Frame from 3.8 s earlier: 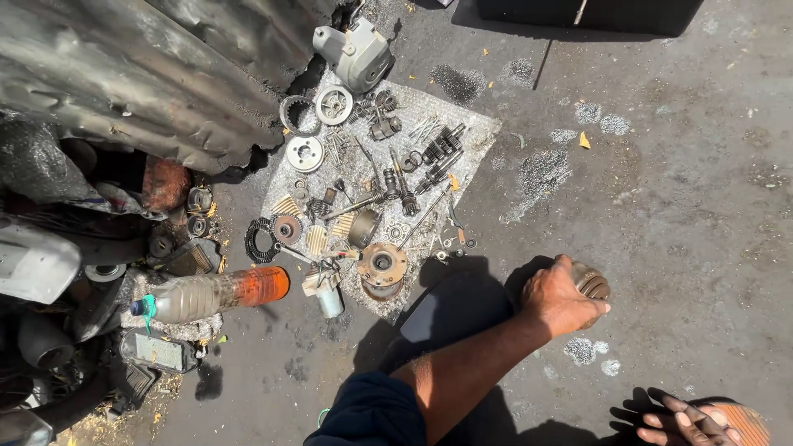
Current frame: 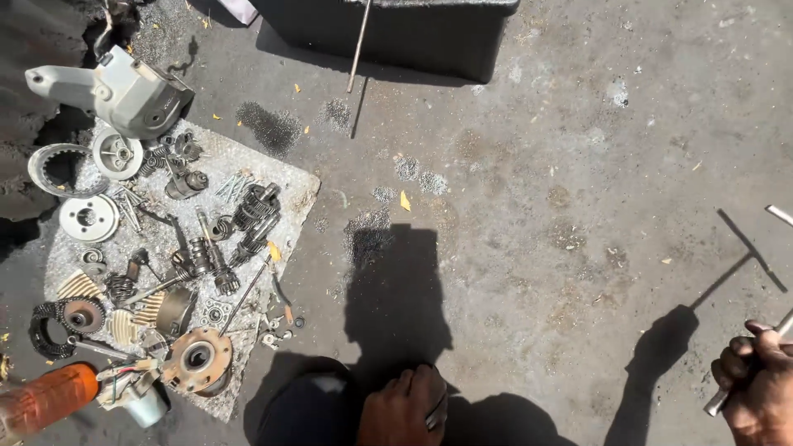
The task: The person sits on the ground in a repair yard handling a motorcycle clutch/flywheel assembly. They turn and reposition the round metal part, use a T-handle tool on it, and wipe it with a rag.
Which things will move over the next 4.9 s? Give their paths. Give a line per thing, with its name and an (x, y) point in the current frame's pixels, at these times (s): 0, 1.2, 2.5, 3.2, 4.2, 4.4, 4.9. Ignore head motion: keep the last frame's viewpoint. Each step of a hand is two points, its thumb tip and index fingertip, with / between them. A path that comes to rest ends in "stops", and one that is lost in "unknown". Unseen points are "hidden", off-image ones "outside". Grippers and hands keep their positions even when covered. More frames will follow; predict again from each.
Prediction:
round rusty clutch assembly: (436, 408) (418, 410) (419, 410) (420, 418) (424, 421) (424, 421) (428, 433)
steel T-handle wrench: (778, 332) outside outside outside outside outside outside
left hand: (436, 410)/(422, 365) (410, 382)/(424, 376) (412, 386)/(425, 383) (412, 391)/(426, 387) stops
right hand: (778, 342)/(765, 338) outside outside outside outside outside outside

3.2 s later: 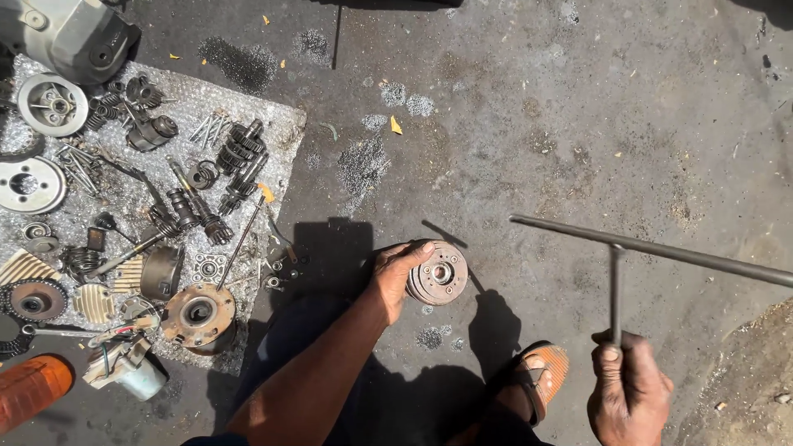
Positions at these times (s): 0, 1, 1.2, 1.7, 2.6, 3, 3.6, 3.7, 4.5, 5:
round rusty clutch assembly: (437, 271) (440, 275) (440, 275) (445, 284) (443, 282) (440, 273) (436, 277) (442, 285) (471, 259) (463, 265)
steel T-handle wrench: (617, 287) (512, 313) (549, 320) (521, 309) (500, 316) (536, 326) (557, 346) (536, 329) (521, 197) (521, 197)
left hand: (429, 249)/(436, 249) (428, 246)/(435, 251) (429, 246)/(437, 254) (428, 251)/(435, 255) (431, 251)/(438, 257) (424, 246)/(432, 251) (420, 246)/(429, 253) (421, 249)/(432, 253) (471, 240)/(460, 213) (454, 229)/(456, 221)
right hand: (591, 345)/(588, 343) (546, 364)/(545, 359) (552, 361)/(551, 359) (554, 354)/(561, 350) (553, 365)/(553, 362) (570, 377)/(572, 373) (582, 385)/(582, 379) (568, 375)/(572, 367) outside (715, 303)/(692, 284)

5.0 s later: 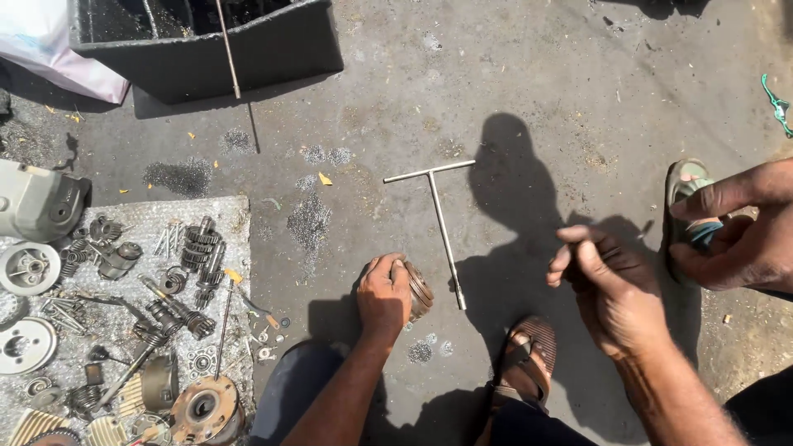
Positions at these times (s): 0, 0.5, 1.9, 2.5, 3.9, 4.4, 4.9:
round rusty clutch assembly: (415, 291) (411, 291) (413, 293) (407, 295) (410, 326) (420, 324) (411, 322)
left hand: (395, 262)/(397, 256) (389, 264)/(394, 257) (399, 265)/(402, 262) (392, 267)/(399, 281) (408, 298)/(400, 316) stops
right hand: (589, 242)/(570, 234) (453, 305)/(466, 304) (427, 287)/(434, 304) (422, 284)/(425, 297) (423, 312)/(431, 343) (435, 305)/(426, 336) (429, 309)/(437, 338)

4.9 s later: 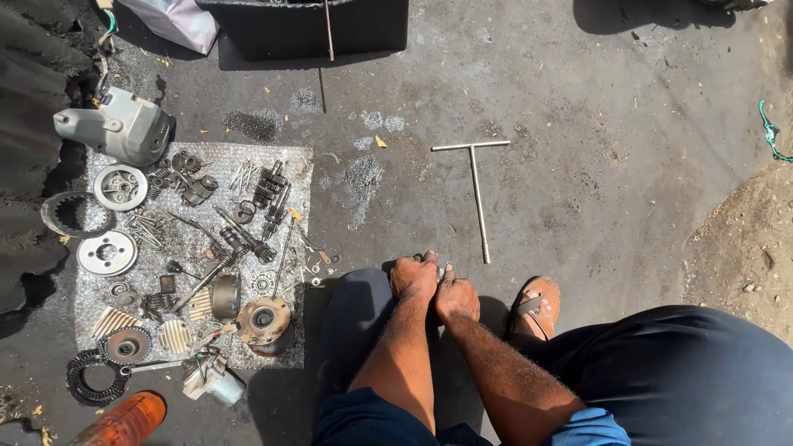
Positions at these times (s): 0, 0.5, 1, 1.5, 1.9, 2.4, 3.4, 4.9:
round rusty clutch assembly: (434, 273) (414, 269) (402, 262) (419, 284) stops
left hand: (434, 252)/(424, 267) (422, 257)/(411, 269) (410, 253)/(403, 264) (414, 245)/(400, 256) (411, 248)/(398, 260) (413, 250)/(399, 264) (415, 247)/(412, 262) (416, 267)/(406, 289)
right hand: (449, 265)/(452, 292) (436, 272)/(437, 298) (425, 261)/(431, 285) (428, 260)/(424, 279) (426, 271)/(426, 288) (435, 270)/(432, 288) (431, 265)/(425, 274) (434, 284)/(430, 302)

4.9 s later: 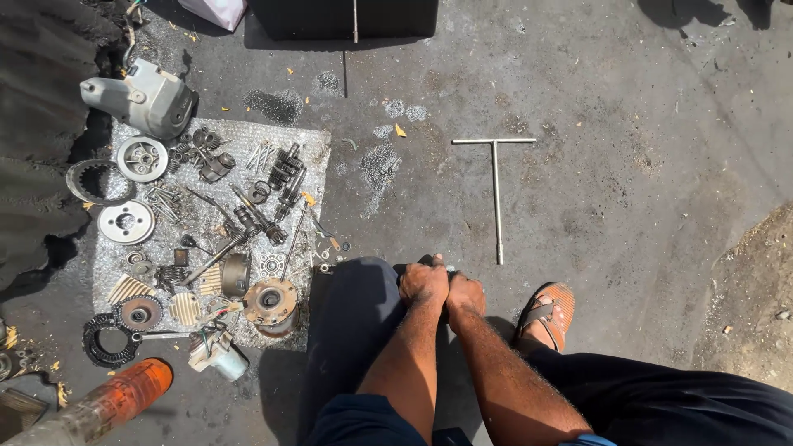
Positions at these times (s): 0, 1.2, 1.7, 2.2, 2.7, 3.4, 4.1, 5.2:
round rusty clutch assembly: (439, 271) (442, 290) (442, 292) (428, 284) (420, 288) (426, 285) (437, 278) (443, 275)
left hand: (440, 254)/(428, 275) (440, 266)/(435, 276) (425, 275)/(425, 270) (429, 246)/(419, 256) (428, 252)/(427, 265) (434, 253)/(426, 264) (436, 243)/(435, 254) (443, 230)/(442, 240)
right hand: (457, 273)/(451, 290) (453, 271)/(454, 300) (444, 258)/(444, 274) (441, 306)/(441, 296) (458, 288)/(455, 270) (454, 272)/(458, 276) (466, 300)/(463, 288) (584, 275)/(571, 256)

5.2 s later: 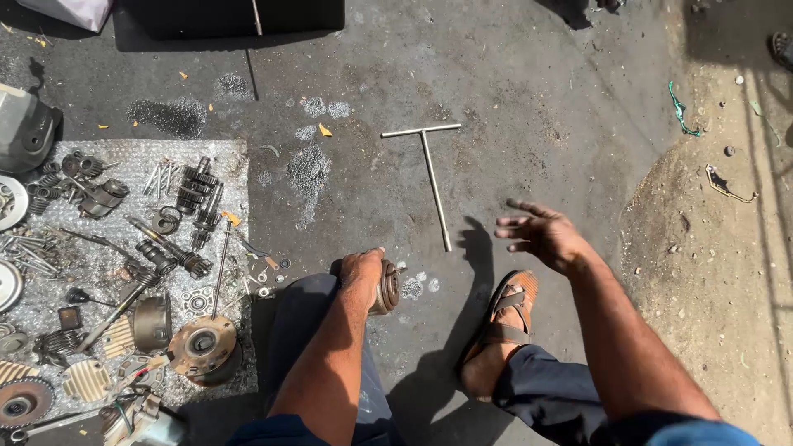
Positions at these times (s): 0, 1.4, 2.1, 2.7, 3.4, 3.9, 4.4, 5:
round rusty clutch assembly: (387, 287) hidden (404, 288) (433, 298) (452, 299) (450, 278) (453, 279) (440, 279)
small L-shaped hex key: hidden hidden hidden (452, 286) (463, 284) (472, 283) (491, 254) (456, 277)
left hand: (378, 241)/(379, 251) (389, 231)/(380, 248) (410, 253)/(400, 266) (425, 256)/(430, 268) (451, 262)/(451, 284) (446, 249)/(451, 269) (444, 244)/(447, 265) (437, 241)/(443, 257)
right hand: (519, 261)/(504, 245) outside (477, 265)/(489, 241) (467, 295)/(464, 289) (486, 309)/(493, 302) (461, 307)/(463, 315) (532, 233)/(529, 238) (477, 274)/(483, 263)

